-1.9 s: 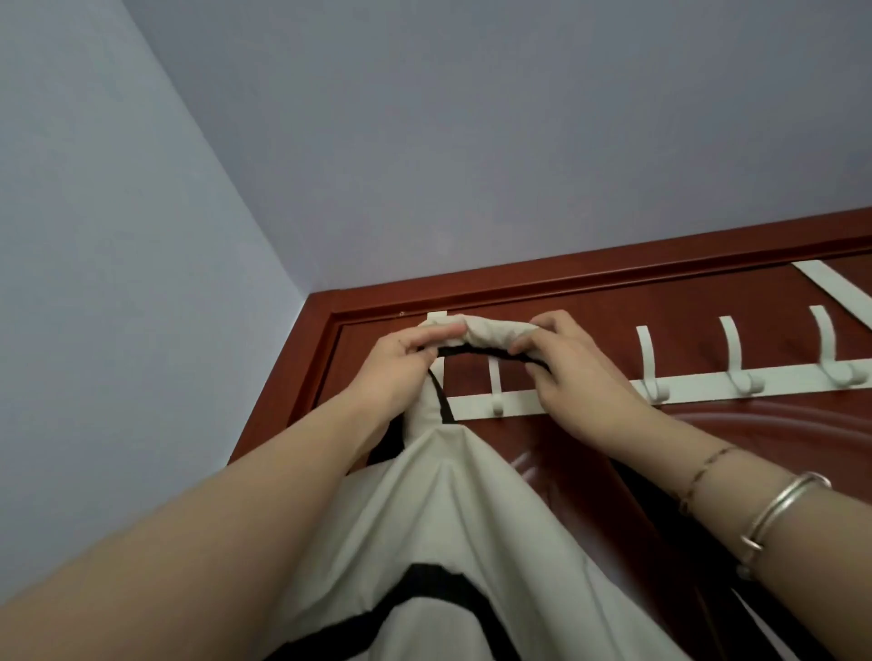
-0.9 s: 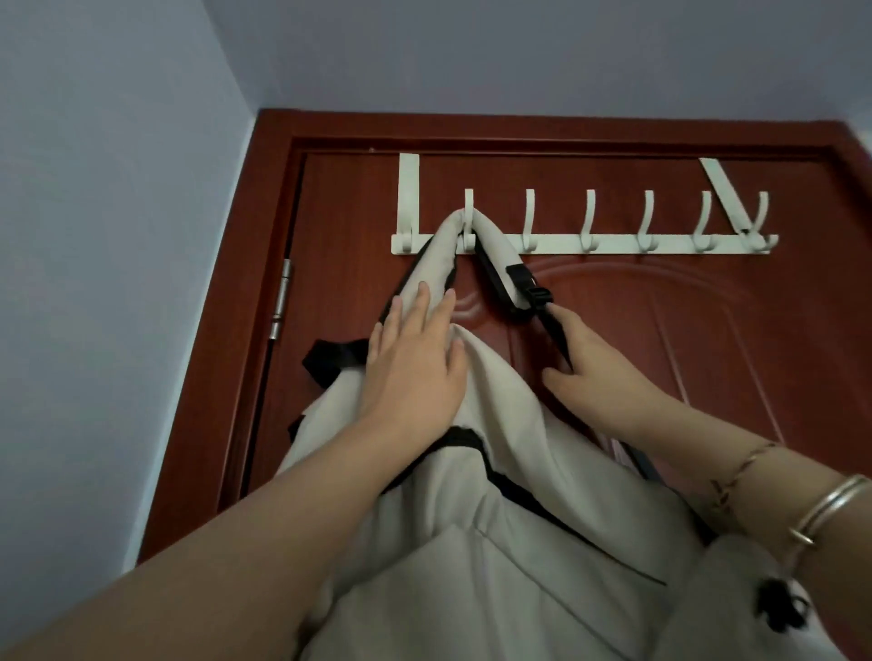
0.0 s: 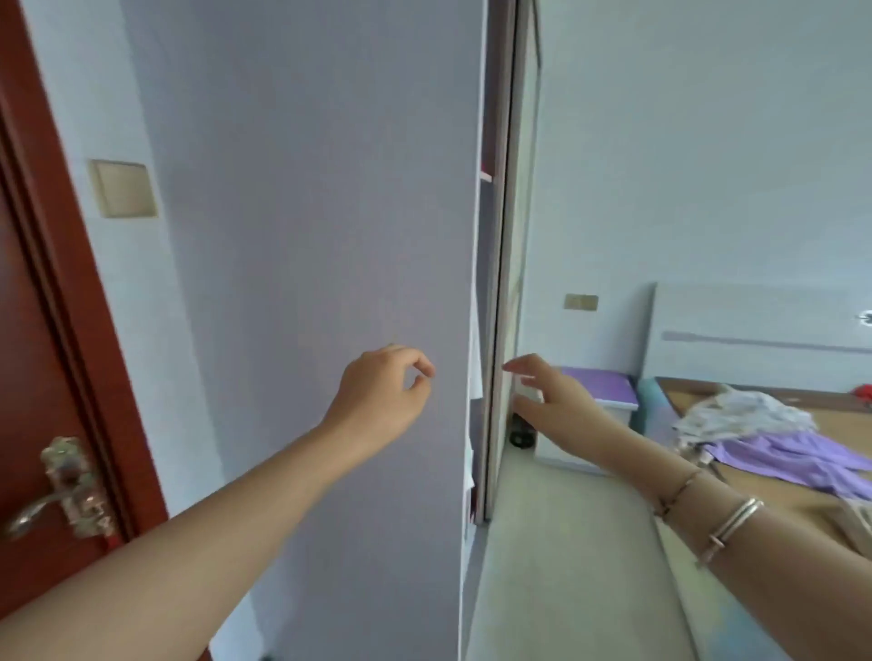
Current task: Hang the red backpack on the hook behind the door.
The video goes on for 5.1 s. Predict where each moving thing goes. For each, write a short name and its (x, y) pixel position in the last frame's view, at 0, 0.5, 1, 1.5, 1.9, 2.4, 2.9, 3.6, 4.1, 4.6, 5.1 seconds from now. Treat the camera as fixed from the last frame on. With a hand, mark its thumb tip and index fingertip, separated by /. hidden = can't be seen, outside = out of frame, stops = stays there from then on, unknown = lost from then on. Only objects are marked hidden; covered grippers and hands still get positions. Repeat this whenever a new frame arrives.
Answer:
left hand: (419, 374)/(434, 373) (721, 439)/(732, 446) (865, 469)/outside outside outside outside outside outside unknown
right hand: (514, 396)/(502, 364) (835, 487)/(827, 466) outside outside outside outside outside outside unknown

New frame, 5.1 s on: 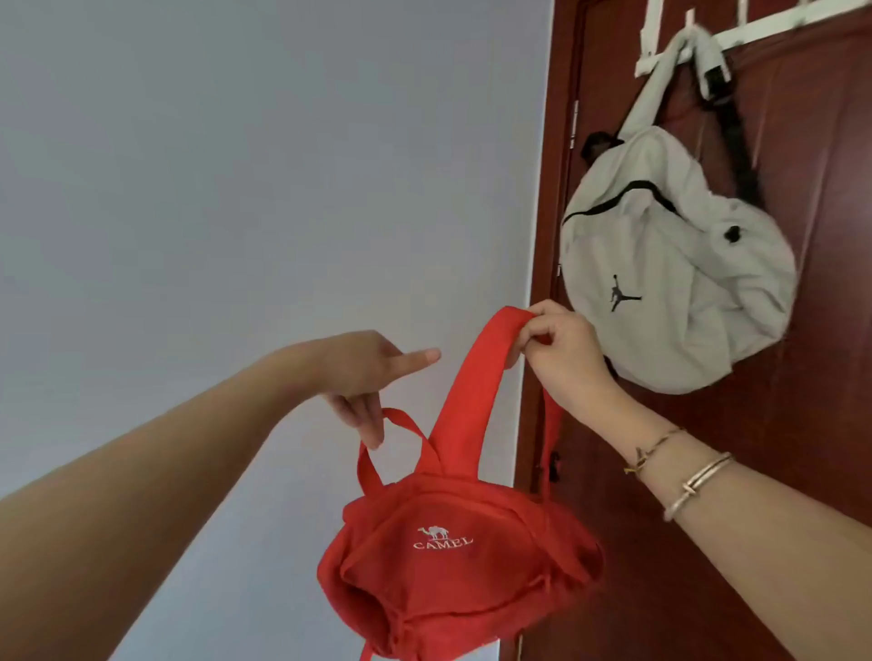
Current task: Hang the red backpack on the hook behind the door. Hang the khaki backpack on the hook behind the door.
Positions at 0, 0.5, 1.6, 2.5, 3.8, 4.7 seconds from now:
red Camel backpack: (456, 566) (723, 371) (745, 132) (742, 212) stops
left hand: (462, 340)/(428, 366) (739, 182)/(722, 183) (717, 5)/outside (803, 77)/(825, 39) unknown
right hand: (540, 354)/(509, 358) (778, 225)/(756, 222) outside outside unknown

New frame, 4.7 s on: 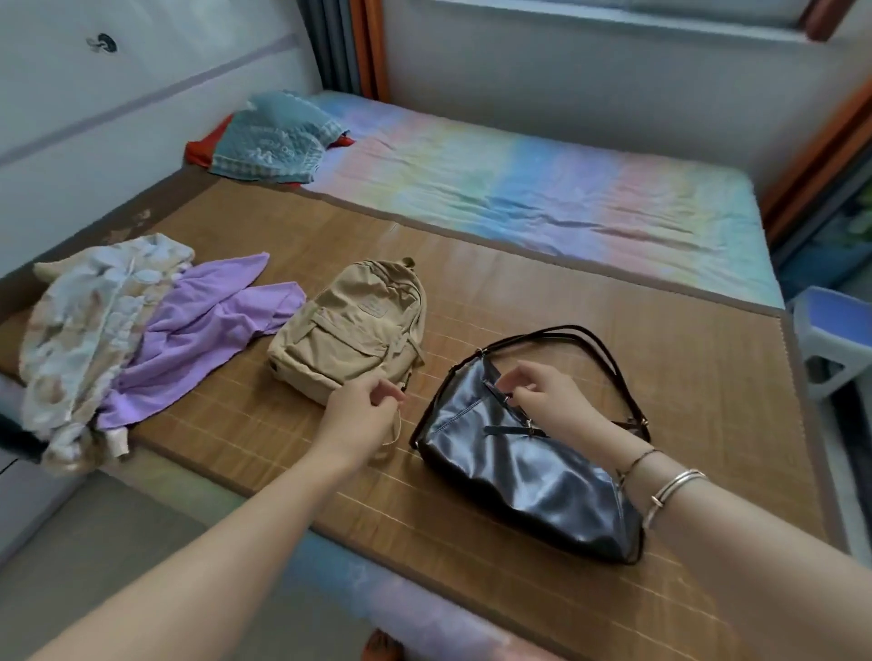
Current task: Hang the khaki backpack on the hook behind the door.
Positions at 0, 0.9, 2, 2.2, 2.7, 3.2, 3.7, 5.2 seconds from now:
khaki backpack: (352, 331) (343, 327) (710, 521) outside hidden hidden hidden hidden
left hand: (388, 396)/(405, 399) (339, 395)/(349, 380) (647, 273)/(708, 215) outside unknown
right hand: (519, 389)/(496, 386) (390, 346)/(416, 350) outside/(823, 419) unknown

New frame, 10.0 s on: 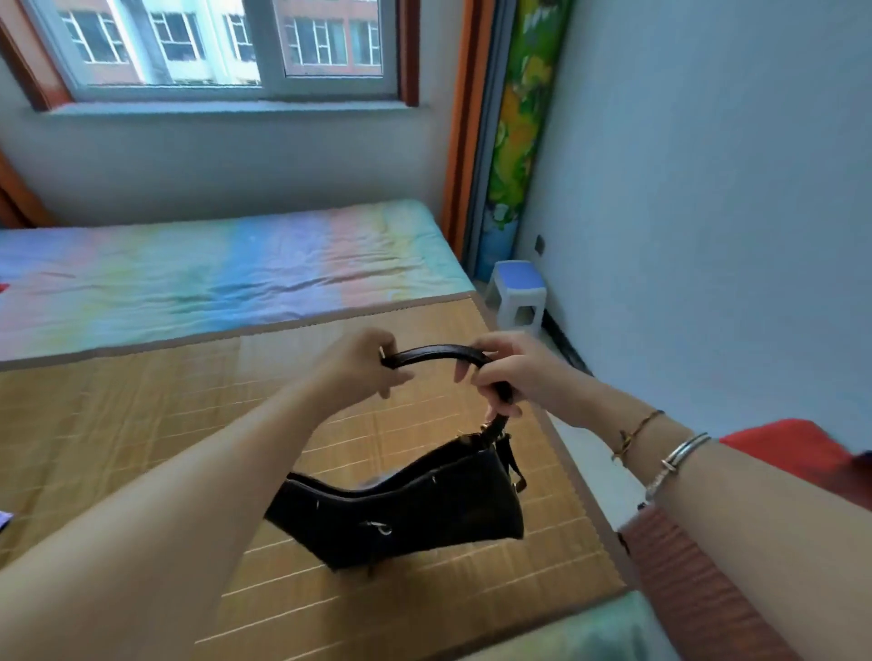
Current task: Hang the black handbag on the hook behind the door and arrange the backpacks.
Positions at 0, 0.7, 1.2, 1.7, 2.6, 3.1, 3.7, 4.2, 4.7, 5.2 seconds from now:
black leather handbag: (402, 504) outside hidden hidden hidden hidden hidden hidden hidden hidden

